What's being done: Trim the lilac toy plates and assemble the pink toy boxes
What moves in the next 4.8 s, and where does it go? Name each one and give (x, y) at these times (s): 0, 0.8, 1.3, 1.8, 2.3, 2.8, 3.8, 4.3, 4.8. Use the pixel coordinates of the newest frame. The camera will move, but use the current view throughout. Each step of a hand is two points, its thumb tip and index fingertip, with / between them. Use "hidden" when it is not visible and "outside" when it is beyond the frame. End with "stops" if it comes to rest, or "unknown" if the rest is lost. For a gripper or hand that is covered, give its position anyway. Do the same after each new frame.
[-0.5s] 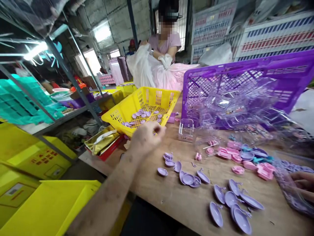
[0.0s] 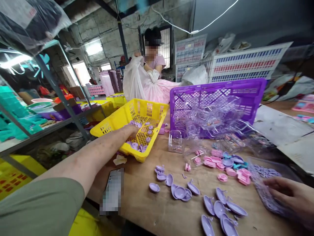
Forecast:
lilac oval toy plate: hidden (163, 130) outside outside outside outside outside outside outside

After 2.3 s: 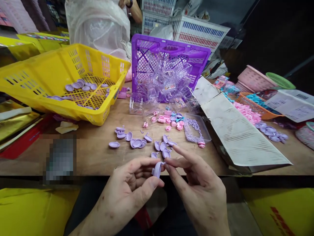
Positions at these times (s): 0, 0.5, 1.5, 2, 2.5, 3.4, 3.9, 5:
lilac oval toy plate: (157, 171) (160, 170) (155, 184) (151, 179) (151, 173) (154, 182) (153, 183) (160, 156)
small lilac connector piece: (163, 164) (164, 170) (166, 184) (161, 179) (158, 166) (163, 179) (161, 180) (166, 153)
left hand: (162, 179)/(163, 164) (163, 180)/(163, 164) (156, 177)/(161, 176) (158, 172)/(157, 175) (158, 165)/(152, 173) (162, 190)/(165, 172) (162, 189)/(165, 174) (116, 154)/(119, 150)
right hand: (169, 165)/(174, 146) (172, 169)/(168, 158) (164, 182)/(161, 179) (159, 178)/(159, 176) (156, 174)/(154, 171) (159, 190)/(160, 190) (157, 190)/(156, 192) (164, 155)/(164, 154)

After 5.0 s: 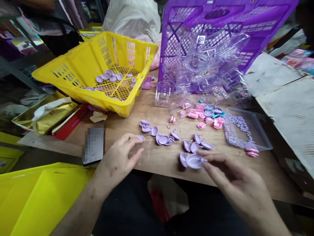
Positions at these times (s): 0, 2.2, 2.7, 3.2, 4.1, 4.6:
lilac oval toy plate: (195, 161) (188, 132) stops
lilac oval toy plate: hidden hidden hidden (127, 82) (177, 176) (188, 201)
small lilac connector piece: hidden hidden (290, 169) (280, 181) (235, 231) outside
left hand: (142, 150)/(145, 147) (128, 80)/(121, 80) unknown
right hand: (202, 162)/(201, 160) (272, 130)/(255, 129) (291, 166)/(273, 164) unknown

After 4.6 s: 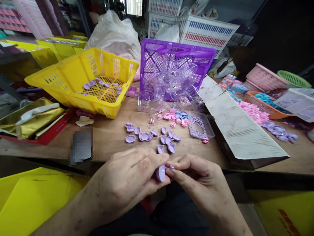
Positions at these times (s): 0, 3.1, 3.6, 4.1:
lilac oval toy plate: (161, 173) (146, 144) stops
lilac oval toy plate: hidden (99, 97) (88, 72) (151, 132)
left hand: (163, 179)/(168, 160) (98, 93)/(100, 98) (94, 77)/(93, 81) (160, 132)/(153, 126)
right hand: (164, 172)/(169, 175) (198, 126)/(197, 127) (194, 119)/(196, 122) (203, 131)/(193, 131)

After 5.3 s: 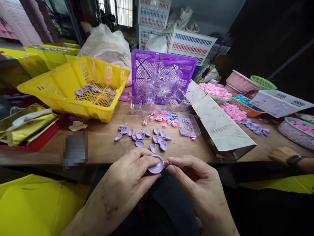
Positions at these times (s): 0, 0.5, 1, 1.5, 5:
small lilac connector piece: (169, 163) (168, 161) (161, 163) (164, 163) hidden
left hand: (156, 168)/(162, 166) (150, 168)/(161, 168) (147, 168)/(159, 167) (150, 167)/(159, 167) (132, 131)/(134, 120)
right hand: (166, 167)/(168, 163) (167, 163)/(169, 163) (160, 167)/(163, 168) (162, 166)/(163, 163) (185, 115)/(186, 119)

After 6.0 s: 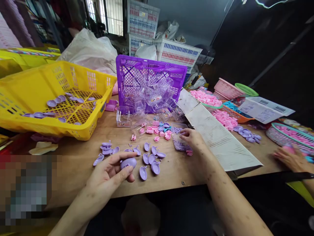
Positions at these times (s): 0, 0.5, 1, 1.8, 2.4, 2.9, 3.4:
lilac oval toy plate: (128, 164) (128, 163) (126, 163) (127, 165) (139, 204) (136, 220) (131, 223)
small lilac connector piece: hidden hidden hidden hidden (152, 189) (146, 210) (141, 214)
left hand: (136, 164)/(136, 154) (137, 165)/(137, 155) (134, 166)/(135, 156) (131, 170)/(130, 154) (124, 208)/(140, 208) (128, 224)/(139, 226) (126, 225)/(136, 226)
right hand: (178, 134)/(180, 133) (178, 135)/(180, 136) (178, 136)/(180, 137) (181, 135)/(182, 134) (148, 195)/(151, 190) (146, 214)/(149, 212) (141, 216)/(143, 220)

